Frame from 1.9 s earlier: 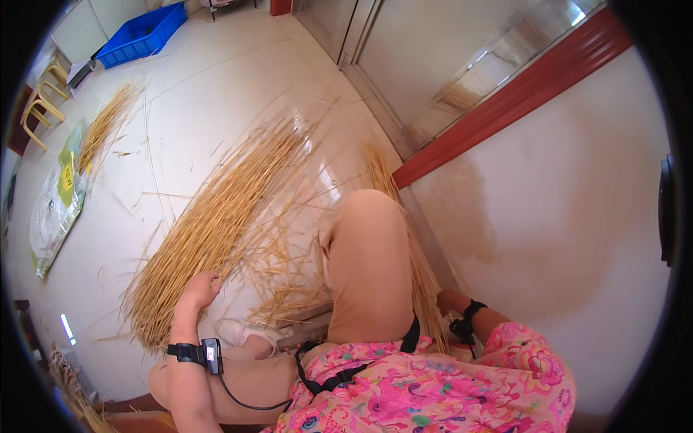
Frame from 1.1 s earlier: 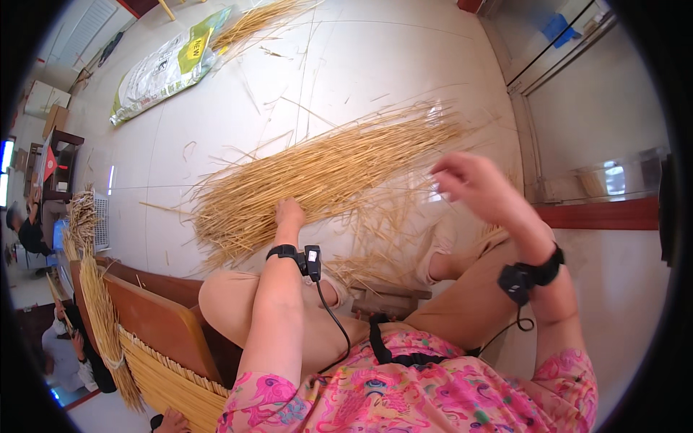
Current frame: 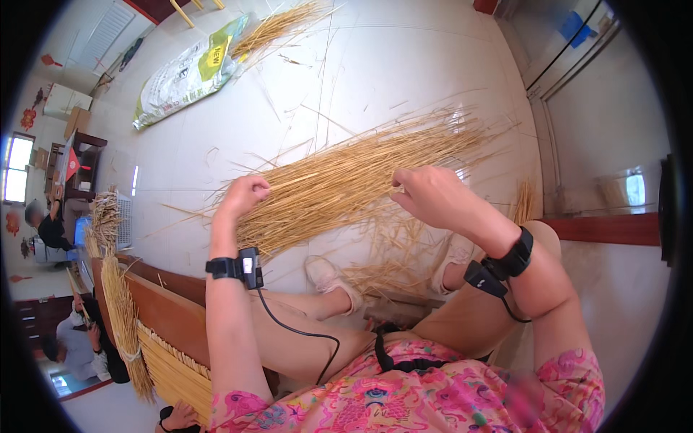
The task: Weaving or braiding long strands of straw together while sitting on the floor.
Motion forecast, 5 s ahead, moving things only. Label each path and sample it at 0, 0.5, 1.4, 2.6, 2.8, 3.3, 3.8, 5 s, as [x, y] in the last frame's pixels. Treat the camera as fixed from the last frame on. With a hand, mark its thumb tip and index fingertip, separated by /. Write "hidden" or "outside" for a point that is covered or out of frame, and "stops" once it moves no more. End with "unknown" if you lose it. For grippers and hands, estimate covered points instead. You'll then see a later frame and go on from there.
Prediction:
long straw stalk: [338, 160] [445, 100] [431, 115] [450, 109] [434, 107] [437, 106] [445, 108] [447, 104]
left hand: [264, 194]/[264, 192] [348, 187]/[348, 185] [359, 170]/[364, 173] [376, 194]/[376, 190] [378, 195]/[377, 192] [378, 191]/[383, 192] [334, 164]/[341, 168] [362, 196]/[367, 193]
right hand: [396, 196]/[407, 188] [378, 169]/[375, 165] [382, 168]/[380, 174] [457, 94]/[446, 106] [408, 139]/[406, 150] [408, 139]/[412, 153] [427, 121]/[421, 133] [432, 107]/[424, 118]

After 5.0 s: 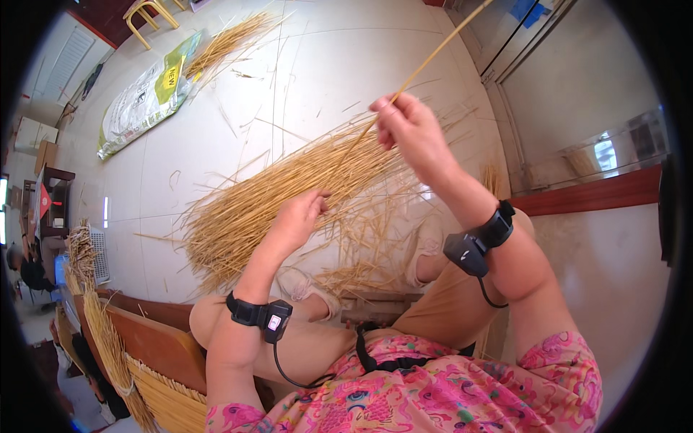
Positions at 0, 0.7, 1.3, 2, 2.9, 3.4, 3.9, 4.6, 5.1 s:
long straw stalk: [394, 97] [365, 120] [363, 122] [359, 125] [368, 129] [359, 136] stops
left hand: [321, 200]/[327, 197] [332, 193]/[333, 189] [329, 194]/[331, 192] [331, 196]/[336, 197] [339, 193]/[343, 188] [336, 196]/[340, 194] [335, 193]/[337, 192] [311, 177]/[315, 178] [337, 190]/[344, 185]
right hand: [378, 102]/[372, 115] [346, 150]/[348, 159] [343, 158]/[344, 167] [342, 163]/[342, 169] [363, 132]/[355, 143] [347, 154]/[347, 162] [346, 156]/[346, 164] [343, 159]/[341, 163] [354, 153]/[348, 159]

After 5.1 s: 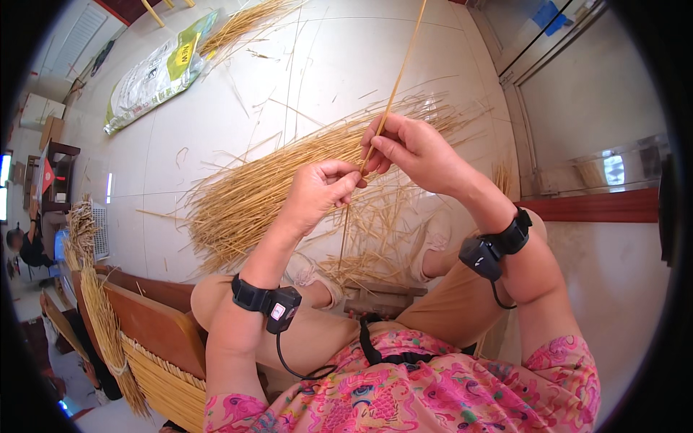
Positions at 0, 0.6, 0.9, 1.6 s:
left hand: [354, 175]/[361, 171] [355, 181]/[359, 179] [352, 180]/[357, 180] [324, 160]/[330, 161]
right hand: [376, 138]/[370, 144] [365, 154]/[364, 159] [366, 154]/[363, 159] [370, 144]/[362, 150]

